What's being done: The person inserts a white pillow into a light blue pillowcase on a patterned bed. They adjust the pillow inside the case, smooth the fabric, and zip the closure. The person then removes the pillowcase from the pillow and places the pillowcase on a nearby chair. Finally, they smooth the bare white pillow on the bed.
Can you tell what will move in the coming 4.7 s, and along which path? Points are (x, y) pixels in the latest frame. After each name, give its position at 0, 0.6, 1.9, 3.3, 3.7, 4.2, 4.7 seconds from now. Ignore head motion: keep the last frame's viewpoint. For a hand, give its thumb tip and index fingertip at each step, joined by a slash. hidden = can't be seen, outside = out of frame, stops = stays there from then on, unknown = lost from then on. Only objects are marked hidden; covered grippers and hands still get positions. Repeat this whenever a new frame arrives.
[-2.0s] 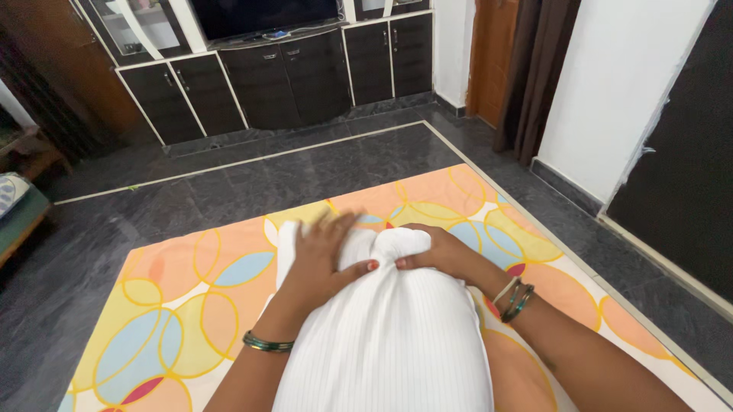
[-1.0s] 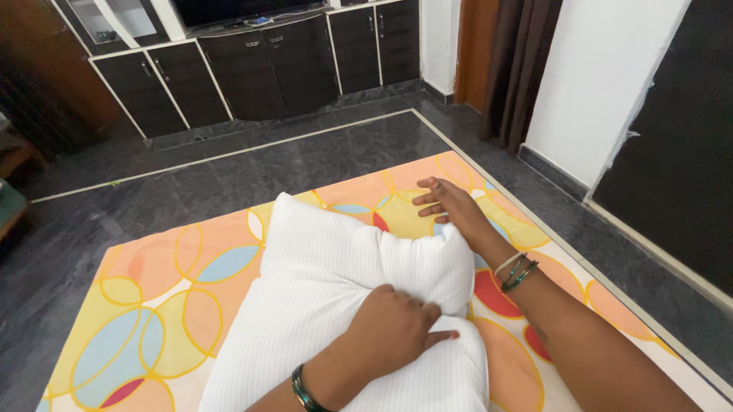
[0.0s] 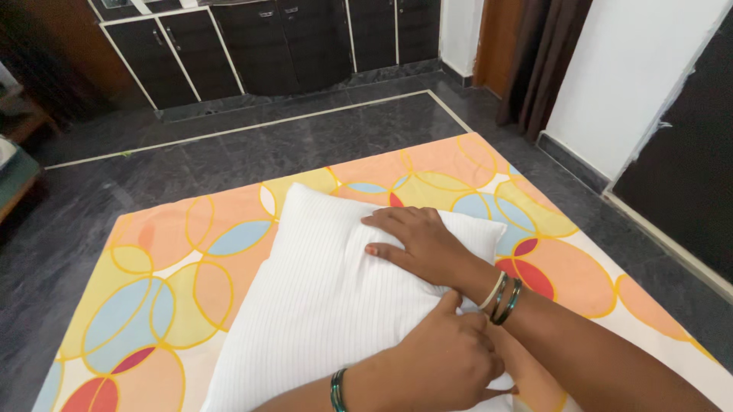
white striped pillow: (361, 300) (378, 302) (385, 304) (368, 314) (370, 287) (342, 290) (349, 291)
left hand: (500, 389)/(481, 371) (408, 255)/(367, 232) (312, 272)/(292, 273) outside/(422, 349) (398, 372)/(401, 334) (362, 326)/(375, 292) (392, 339)/(387, 324)
right hand: (372, 254)/(367, 225) (404, 220)/(398, 213) (411, 213)/(412, 216) (413, 216)/(411, 211) (410, 221)/(409, 215) (421, 343)/(370, 275) (373, 303)/(380, 281)

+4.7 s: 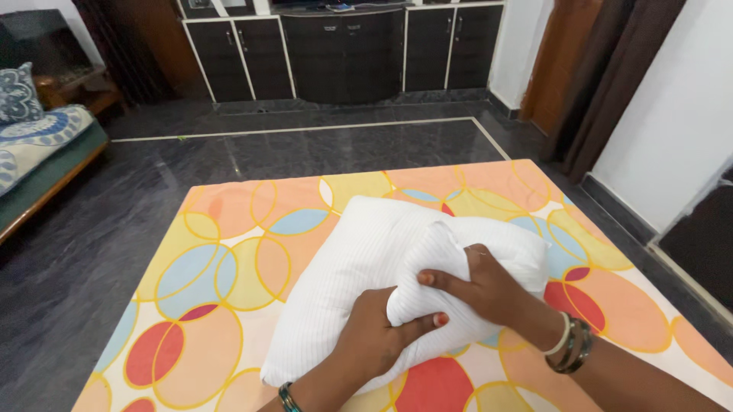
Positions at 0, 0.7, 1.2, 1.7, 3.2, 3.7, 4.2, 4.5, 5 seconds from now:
white striped pillow: (401, 275) (399, 274) (401, 276) (396, 273) (419, 285) (421, 282) (309, 132) (360, 186) (407, 285)
left hand: (443, 322)/(435, 310) (457, 359)/(428, 309) (443, 362)/(430, 324) (447, 361)/(411, 344) (374, 308)/(382, 295) (377, 305)/(402, 259) (282, 213)/(279, 194) (290, 221)/(304, 209) (334, 257)/(313, 237)
right hand: (423, 289)/(428, 272) (417, 291)/(424, 269) (453, 349)/(409, 272) (423, 316)/(419, 262) (499, 207)/(458, 270) (482, 203)/(481, 198) (600, 165)/(528, 136) (613, 151)/(507, 152) (461, 266)/(440, 247)

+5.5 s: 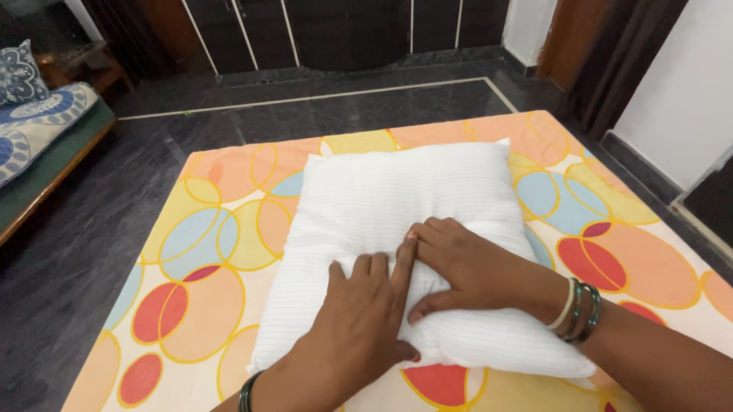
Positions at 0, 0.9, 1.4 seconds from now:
left hand: (414, 367)/(405, 242) (472, 360)/(456, 264) (460, 342)/(459, 312)
right hand: (417, 322)/(403, 261) (444, 217)/(436, 186) (424, 239)/(418, 199)

